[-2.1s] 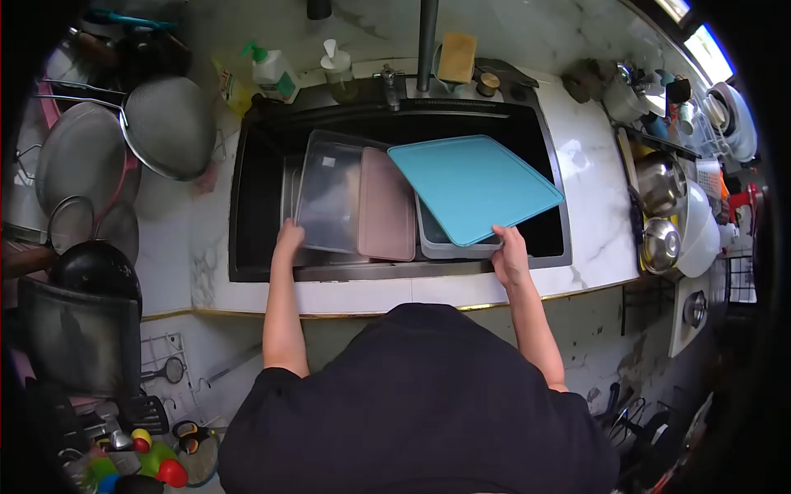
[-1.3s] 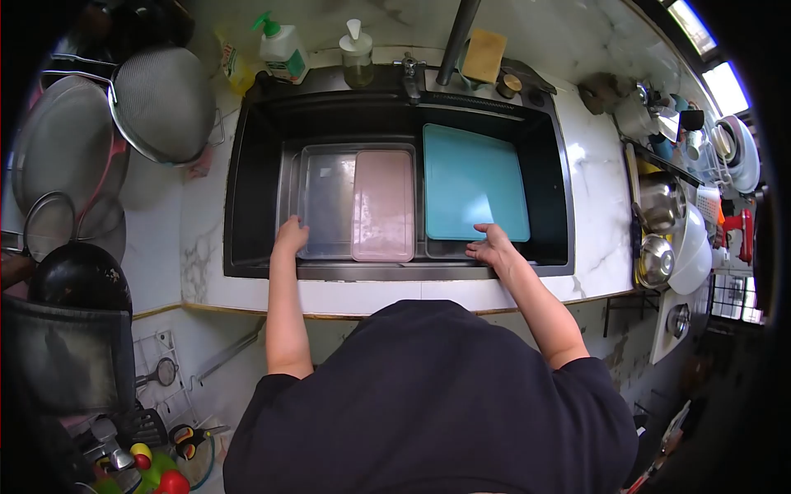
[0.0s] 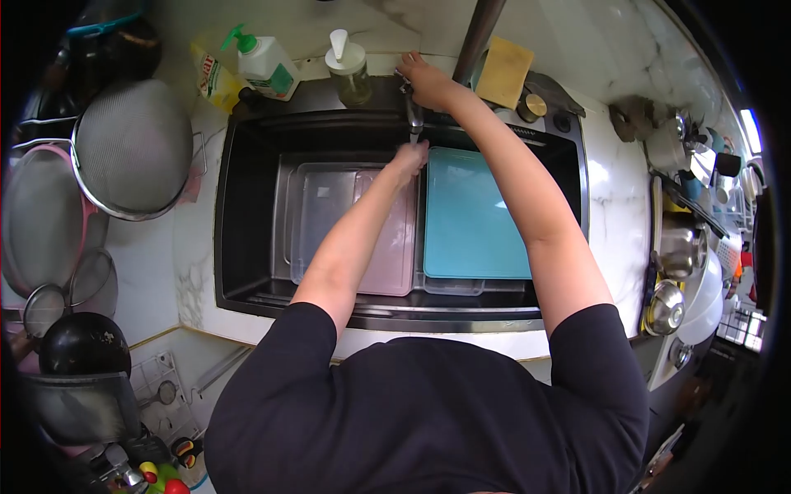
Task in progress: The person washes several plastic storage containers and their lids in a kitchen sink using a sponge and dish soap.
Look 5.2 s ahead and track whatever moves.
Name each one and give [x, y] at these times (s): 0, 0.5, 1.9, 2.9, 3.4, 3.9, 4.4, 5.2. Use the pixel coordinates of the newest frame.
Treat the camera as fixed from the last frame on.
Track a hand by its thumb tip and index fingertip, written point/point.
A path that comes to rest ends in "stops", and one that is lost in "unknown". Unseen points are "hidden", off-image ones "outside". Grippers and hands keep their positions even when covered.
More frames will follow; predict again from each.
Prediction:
pink plastic lid: [387, 235] [387, 235] [403, 206] [458, 178] [439, 211] [481, 223] [478, 224] [471, 215]
left hand: [428, 143]/[425, 156] [359, 198]/[359, 200] [434, 183]/[424, 153] [407, 151]/[398, 156] [405, 207]/[387, 187] [446, 218]/[444, 202] [416, 210]/[412, 196] [378, 201]/[362, 184]
right hand: [424, 89]/[398, 68] [410, 149]/[404, 145] [469, 180]/[455, 179] [512, 200]/[513, 202] [508, 218]/[530, 209] [485, 208]/[506, 198] [471, 211]/[479, 191] unknown

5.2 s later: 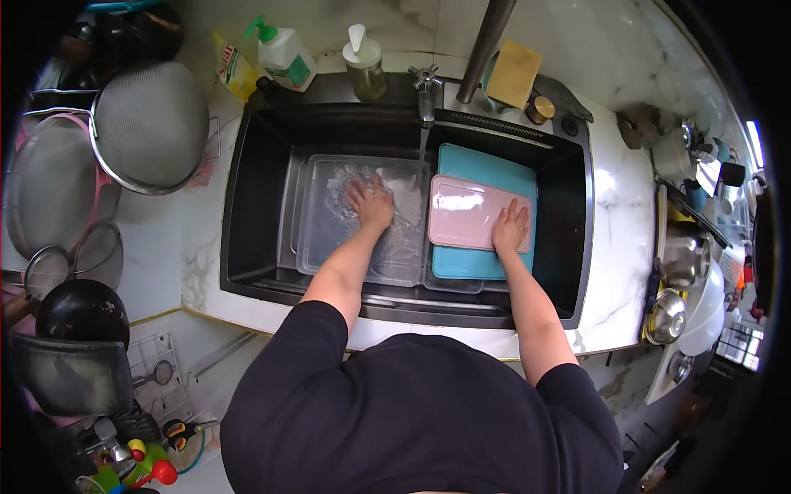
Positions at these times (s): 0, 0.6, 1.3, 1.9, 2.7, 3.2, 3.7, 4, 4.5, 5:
left hand: [386, 195]/[372, 178] [400, 206]/[405, 186] [390, 235]/[397, 212] [378, 231]/[353, 202] [417, 282]/[421, 284] [337, 283]/[325, 275] [350, 201]/[341, 190] [404, 195]/[383, 175] [373, 265]/[397, 256] [312, 234]/[318, 209]

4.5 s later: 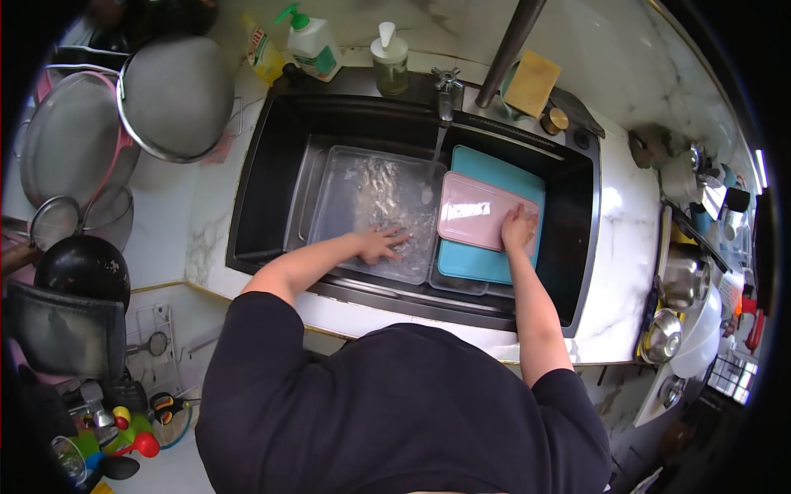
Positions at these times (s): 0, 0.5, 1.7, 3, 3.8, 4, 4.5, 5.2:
large clear plastic container: [377, 212] [374, 212] [370, 196] [369, 210] stops
orange sponge: [531, 84] [531, 84] [531, 84] [531, 84] [433, 164] [440, 160] [412, 170] [389, 87]
left hand: [378, 258]/[403, 251] [321, 222]/[330, 198] [308, 186]/[303, 177] [313, 203]/[307, 185] [430, 150]/[430, 144] [438, 150]/[438, 145] [411, 155]/[411, 150] [361, 60]/[381, 66]
right hand: [510, 210]/[521, 202] [416, 276]/[408, 266] [405, 273]/[406, 272] [495, 127]/[508, 116] [438, 170]/[441, 162] [462, 131]/[463, 120] [433, 81]/[439, 80] [385, 31]/[382, 30]

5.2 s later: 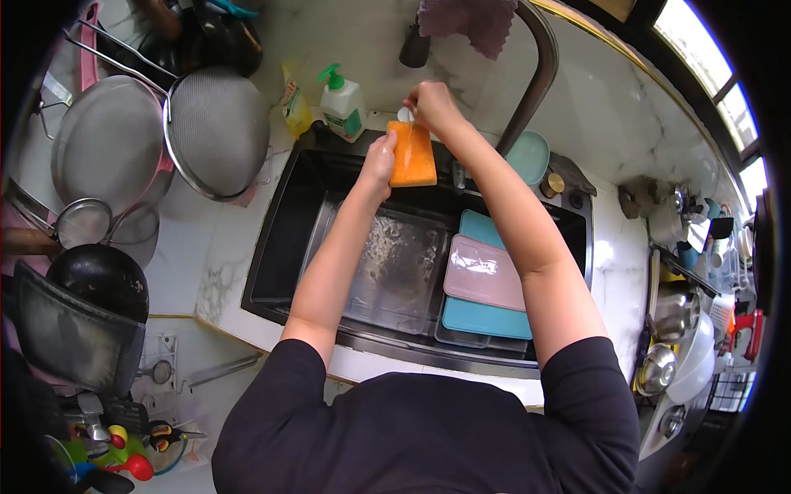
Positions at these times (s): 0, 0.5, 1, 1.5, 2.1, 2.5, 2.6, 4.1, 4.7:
large clear plastic container: [387, 267] [387, 267] [387, 267] [387, 267] [387, 267] [387, 267] [387, 267] [387, 267] [378, 253]
orange sponge: [412, 154] [415, 156] [412, 155] [400, 211] [378, 251] [369, 258] [364, 261] [421, 271] [422, 277]
left hand: [393, 129]/[409, 136] [398, 130]/[415, 139] [397, 129]/[412, 138] [400, 196]/[401, 197] [377, 239]/[372, 235] [368, 249]/[360, 241] [364, 251]/[356, 244] [384, 239]/[376, 229] [329, 225]/[325, 215]
right hand: [413, 103]/[411, 102] [413, 101]/[411, 100] [410, 102]/[410, 101] [428, 169]/[429, 157] [389, 375]/[382, 313] [365, 385]/[371, 321] [368, 352]/[379, 301] [428, 250]/[418, 261] [430, 259]/[418, 263]

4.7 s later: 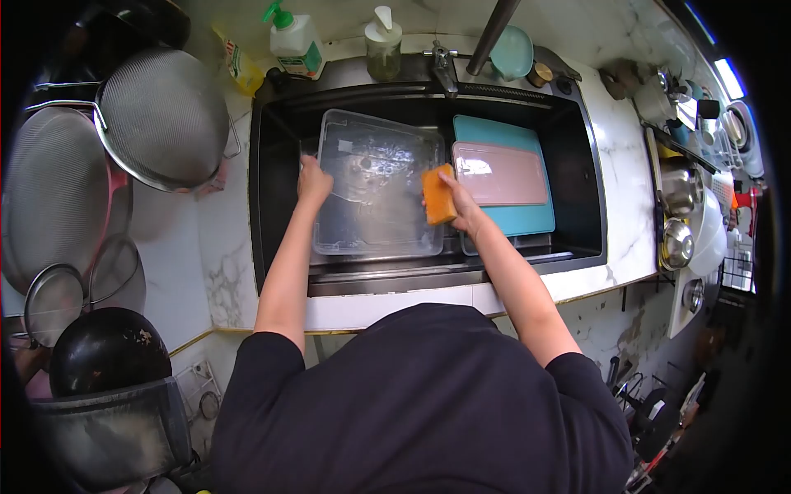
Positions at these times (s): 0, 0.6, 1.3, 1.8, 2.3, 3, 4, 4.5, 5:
orange sponge: [439, 194] [428, 201] [407, 179] [345, 180] [339, 160] [354, 228] [351, 202] [417, 140] [334, 155]
left hand: [320, 173]/[311, 164] [336, 181]/[355, 138] [313, 176]/[305, 162] [326, 191]/[326, 186] [327, 189]/[324, 181] stops
right hand: [441, 174]/[427, 182] [423, 191]/[422, 195] [406, 188]/[410, 162] [351, 193]/[336, 183] [336, 175]/[331, 165] [355, 240]/[340, 231] [351, 215]/[337, 210] [405, 145]/[411, 128] [338, 169]/[331, 151]

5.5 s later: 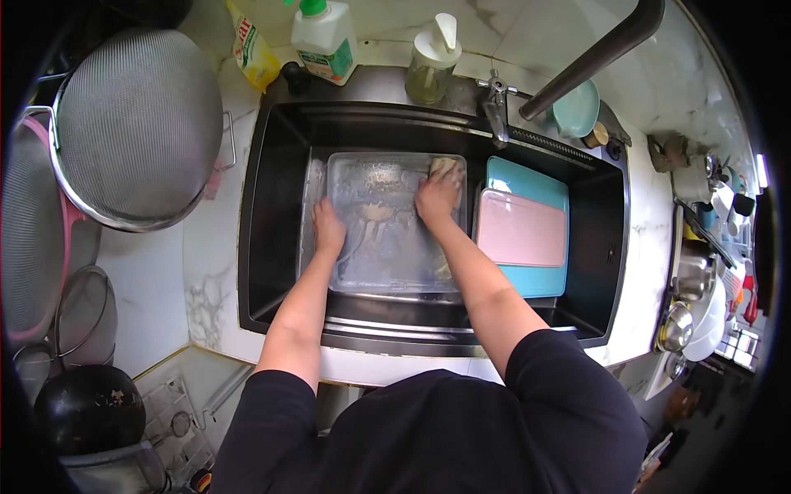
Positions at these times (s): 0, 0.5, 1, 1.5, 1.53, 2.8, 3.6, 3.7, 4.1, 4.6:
orange sponge: [444, 172] [444, 171] [430, 250] [355, 258] [361, 242] [341, 177] [342, 180] [341, 180] [339, 185] [345, 220]
left hand: [330, 215]/[327, 199] [330, 217]/[327, 199] [332, 215]/[328, 197] [331, 211]/[326, 196] [330, 211]/[325, 197] [335, 220]/[328, 197] [337, 218]/[327, 196] [336, 217]/[328, 196] [336, 217]/[329, 198] [339, 201]/[329, 193]
right hand: [425, 178]/[445, 163] [432, 181]/[437, 161] [430, 272]/[428, 241] [374, 264]/[346, 261] [376, 253]/[350, 246] [346, 187]/[342, 175] [339, 186]/[341, 172] [340, 189]/[341, 177] [332, 176]/[331, 164] [337, 222]/[335, 208]

